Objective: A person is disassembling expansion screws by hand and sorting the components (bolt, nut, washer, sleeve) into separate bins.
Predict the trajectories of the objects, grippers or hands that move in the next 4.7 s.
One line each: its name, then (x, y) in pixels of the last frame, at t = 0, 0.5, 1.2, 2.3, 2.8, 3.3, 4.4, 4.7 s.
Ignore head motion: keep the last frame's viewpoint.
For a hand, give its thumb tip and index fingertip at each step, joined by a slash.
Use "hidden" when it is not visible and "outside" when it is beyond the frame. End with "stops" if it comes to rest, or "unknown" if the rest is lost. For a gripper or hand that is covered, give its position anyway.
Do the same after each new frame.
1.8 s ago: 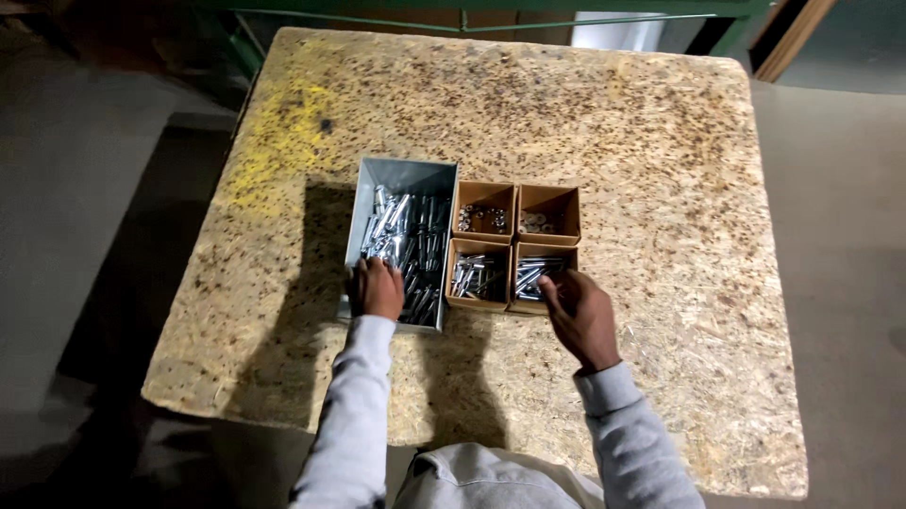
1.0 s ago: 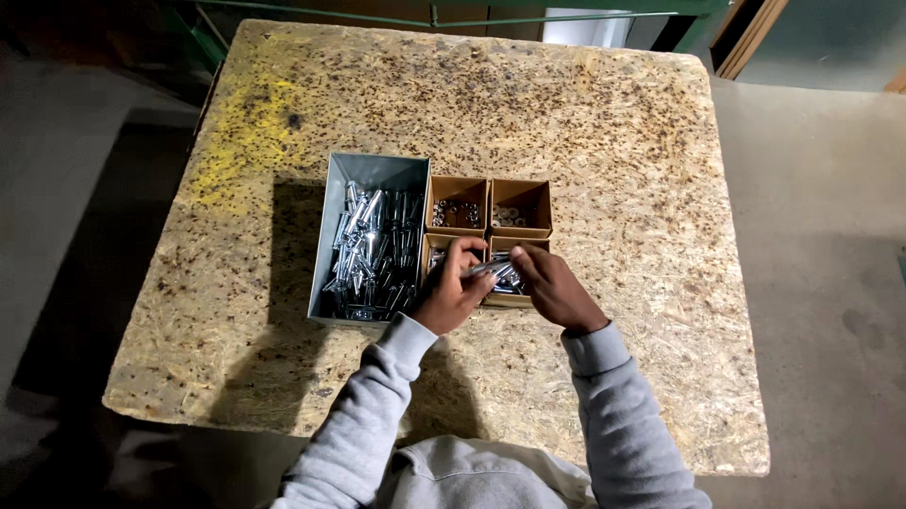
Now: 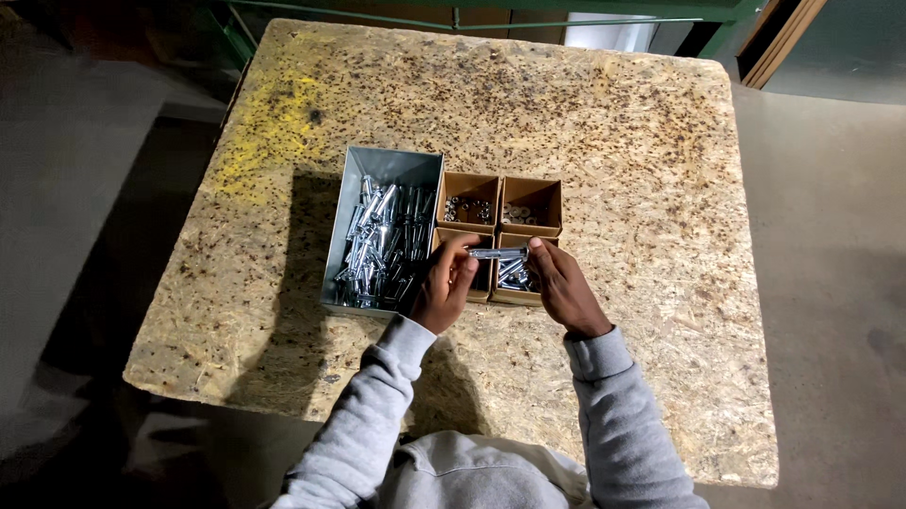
steel expansion bolt: (497, 253) (496, 257) (490, 269) (464, 270) (435, 268) (456, 272) (463, 286) (435, 295)
metal expansion sleeve: hidden hidden hidden hidden hidden hidden (528, 258) (533, 205)
left hand: (474, 261)/(480, 245) (474, 262)/(470, 258) (470, 267)/(472, 275) (454, 267)/(447, 293) (420, 267)/(425, 294) (444, 272)/(446, 299) (444, 284)/(444, 319) (419, 297)/(425, 328)
right hand: (532, 237)/(529, 269) (529, 239)/(521, 270) (506, 269)/(508, 267) (574, 228)/(571, 214) (453, 209)/(466, 208) (581, 228)/(554, 210) (520, 247)/(519, 239) (546, 222)/(550, 217)

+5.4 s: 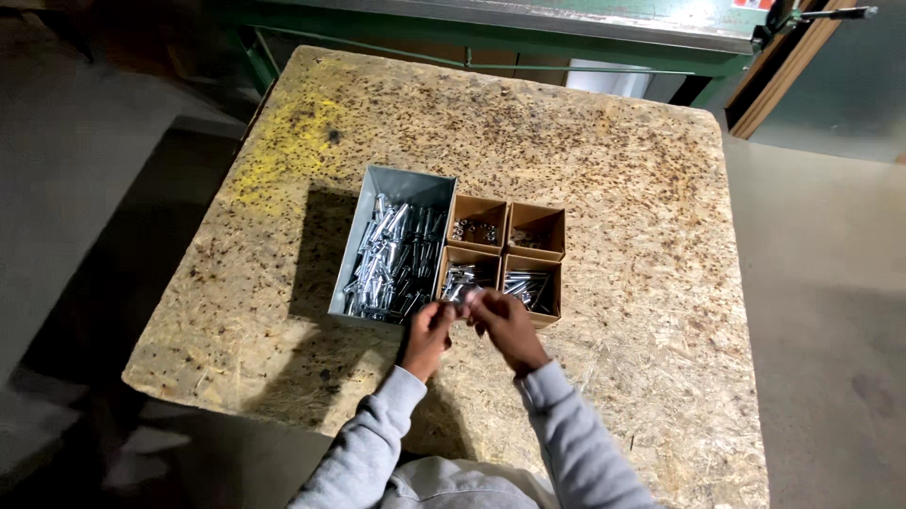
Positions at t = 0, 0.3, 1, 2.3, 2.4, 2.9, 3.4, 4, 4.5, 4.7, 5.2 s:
steel expansion bolt: (453, 307) (536, 291) hidden hidden hidden hidden hidden hidden hidden hidden hidden
steel expansion bolt: hidden hidden hidden (447, 330) (457, 338) (467, 330) (482, 326) (482, 314) (486, 310) (486, 309) (458, 297)
left hand: (455, 301)/(461, 307) (478, 322)/(493, 333) (387, 265)/(386, 273) (421, 324)/(419, 343) (434, 330)/(433, 350) (445, 325)/(444, 352) (461, 317)/(455, 352) (466, 314)/(470, 329) (460, 300)/(473, 313) (467, 307)/(473, 326) (439, 293)/(449, 308)
right hand: (468, 302)/(467, 307) (543, 281)/(531, 274) (524, 291)/(537, 272) (491, 335)/(479, 365) (486, 329)/(474, 357) (491, 335)/(493, 323) (506, 313)/(503, 317) (501, 304)/(502, 305) (506, 311)/(507, 299) (503, 309)/(504, 298) (504, 276)/(509, 267)

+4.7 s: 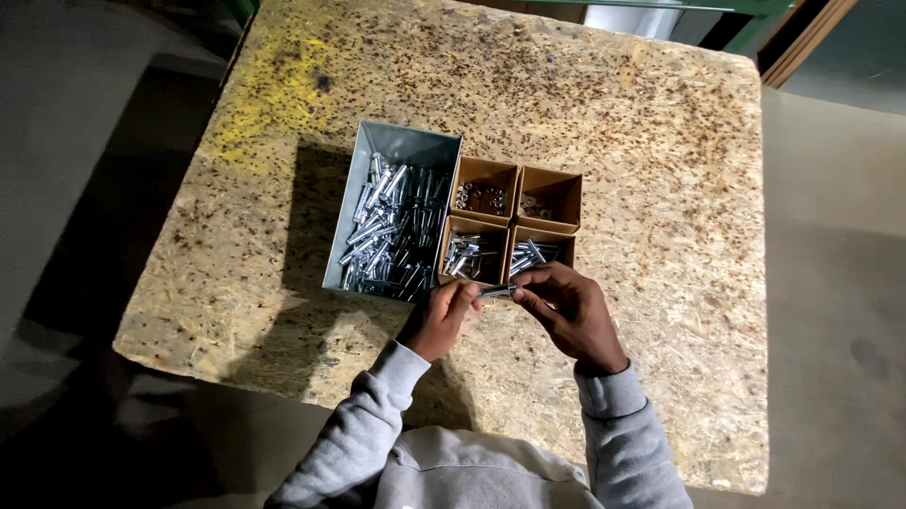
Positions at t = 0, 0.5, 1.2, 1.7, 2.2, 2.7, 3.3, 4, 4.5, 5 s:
steel expansion bolt: (494, 291) (462, 273) (460, 264) (456, 267) (457, 272) (490, 296) (490, 303) (460, 284) (445, 259) (454, 271)
metal expansion sleeve: hidden hidden hidden hidden hidden hidden hidden (530, 293) (553, 260) (527, 276)
left hand: (473, 286)/(479, 305) (442, 269)/(453, 285) (445, 263)/(449, 276) (442, 262)/(452, 275) (447, 268)/(456, 280) (472, 303)/(476, 308) (468, 301)/(457, 331) (426, 276)/(433, 311) (426, 276)/(430, 296) (431, 285)/(436, 306)
right hand: (513, 294)/(514, 282) (515, 256)/(521, 245) (463, 264)/(464, 239) (577, 218)/(555, 205) (527, 216)/(545, 197) (501, 280)/(507, 300) (507, 302)/(501, 292) (547, 291)/(544, 285) (560, 279)/(555, 270) (531, 285)/(542, 268)

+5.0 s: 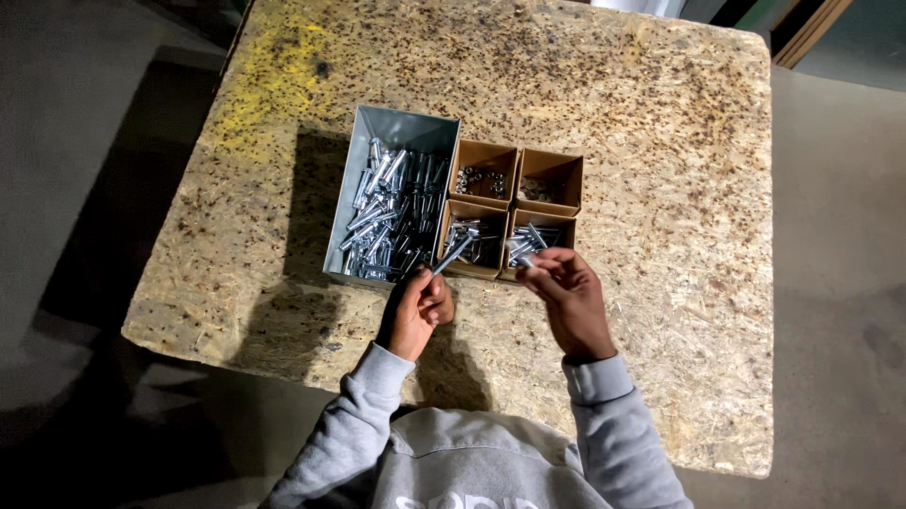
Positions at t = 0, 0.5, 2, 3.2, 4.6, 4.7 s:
steel expansion bolt: hidden hidden hidden (488, 294) (473, 264) (464, 267)
metal expansion sleeve: (525, 260) (499, 257) hidden hidden hidden hidden
left hand: (429, 270)/(434, 291) (430, 274)/(436, 292) (376, 247)/(381, 247) (481, 301)/(476, 283) (464, 269)/(463, 264) (474, 276)/(470, 266)
right hand: (529, 269)/(540, 252) (480, 256)/(488, 255) (501, 351)/(504, 345) (522, 280)/(517, 314) (497, 254)/(490, 277) (497, 254)/(490, 276)

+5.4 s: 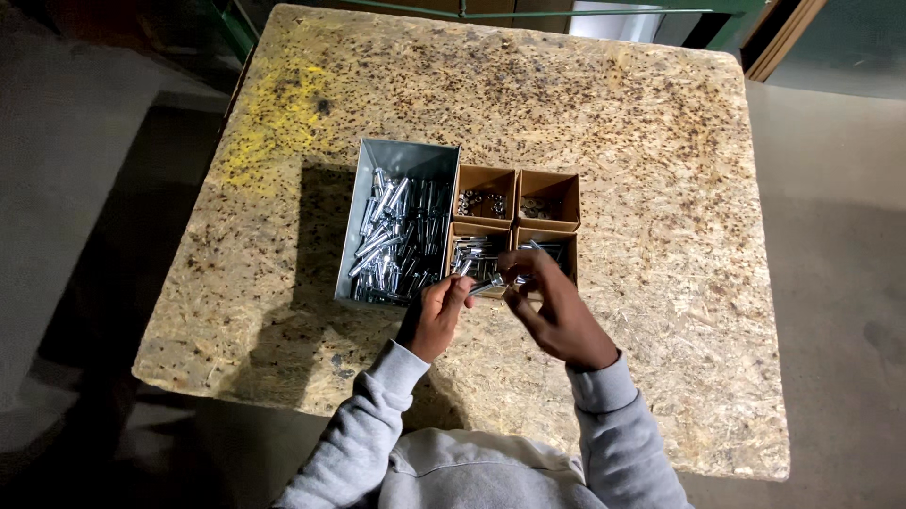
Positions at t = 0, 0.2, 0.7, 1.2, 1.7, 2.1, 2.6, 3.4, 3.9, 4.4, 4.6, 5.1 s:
steel expansion bolt: (484, 286) (485, 286) (487, 285) (487, 287) (422, 288) (379, 301) (383, 306) (377, 305) (440, 290) (456, 287) (451, 289) (446, 292)
small hex nut: hidden hidden hidden hidden hidden (420, 349) (445, 333) hidden hidden hidden hidden hidden
left hand: (465, 279)/(469, 304) (465, 280)/(470, 305) (467, 279)/(473, 313) (470, 276)/(472, 312) (407, 283)/(420, 312) (367, 295)/(381, 322) (370, 301)/(382, 328) (365, 300)/(378, 327) (422, 285)/(429, 302) (439, 275)/(462, 297) (434, 279)/(457, 302) (430, 281)/(454, 302)
right hand: (504, 289)/(497, 265) (504, 272)/(502, 279) (503, 285)/(502, 271) (497, 289)/(496, 259) (515, 307)/(511, 311) (449, 373)/(439, 368) (452, 335)/(444, 334) (560, 209)/(505, 212) (450, 284)/(449, 265) (630, 212)/(558, 200) (647, 231)/(568, 198) (604, 155)/(547, 188)

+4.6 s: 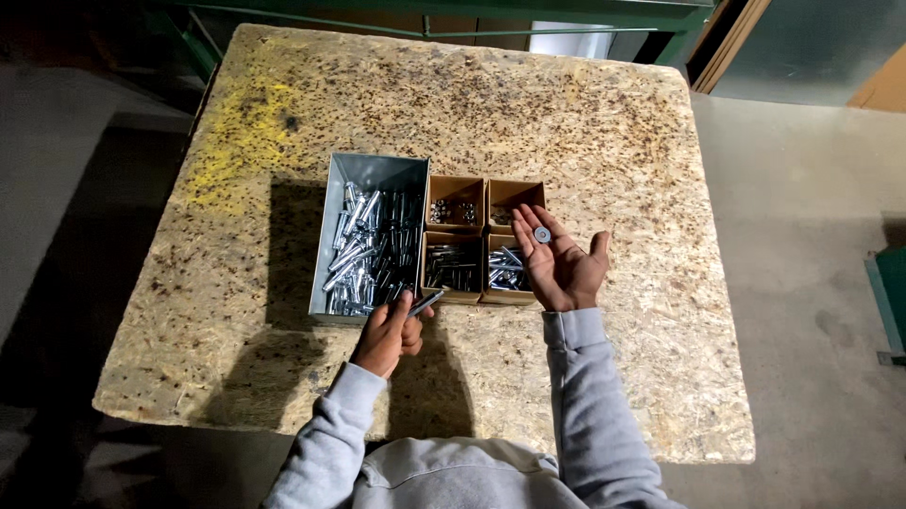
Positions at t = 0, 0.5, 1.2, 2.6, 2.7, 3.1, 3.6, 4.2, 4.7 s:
steel expansion bolt: (426, 301) (421, 304) (443, 301) (535, 226) (582, 206) hidden hidden hidden hidden
left hand: (409, 291)/(432, 313) (404, 294)/(429, 314) (434, 287)/(429, 319) (415, 278)/(455, 291) (414, 283)/(454, 299) (403, 297)/(441, 313) (372, 256)/(382, 253) (462, 312)/(472, 305) (469, 320)/(467, 322)
right hand: (609, 236)/(534, 208) (565, 166)/(515, 199) (448, 300)/(449, 288) (541, 239)/(535, 236) (577, 234)/(562, 231) (527, 266)/(535, 257) (486, 350)/(488, 341) (500, 315)/(483, 335) (497, 323)/(494, 305)

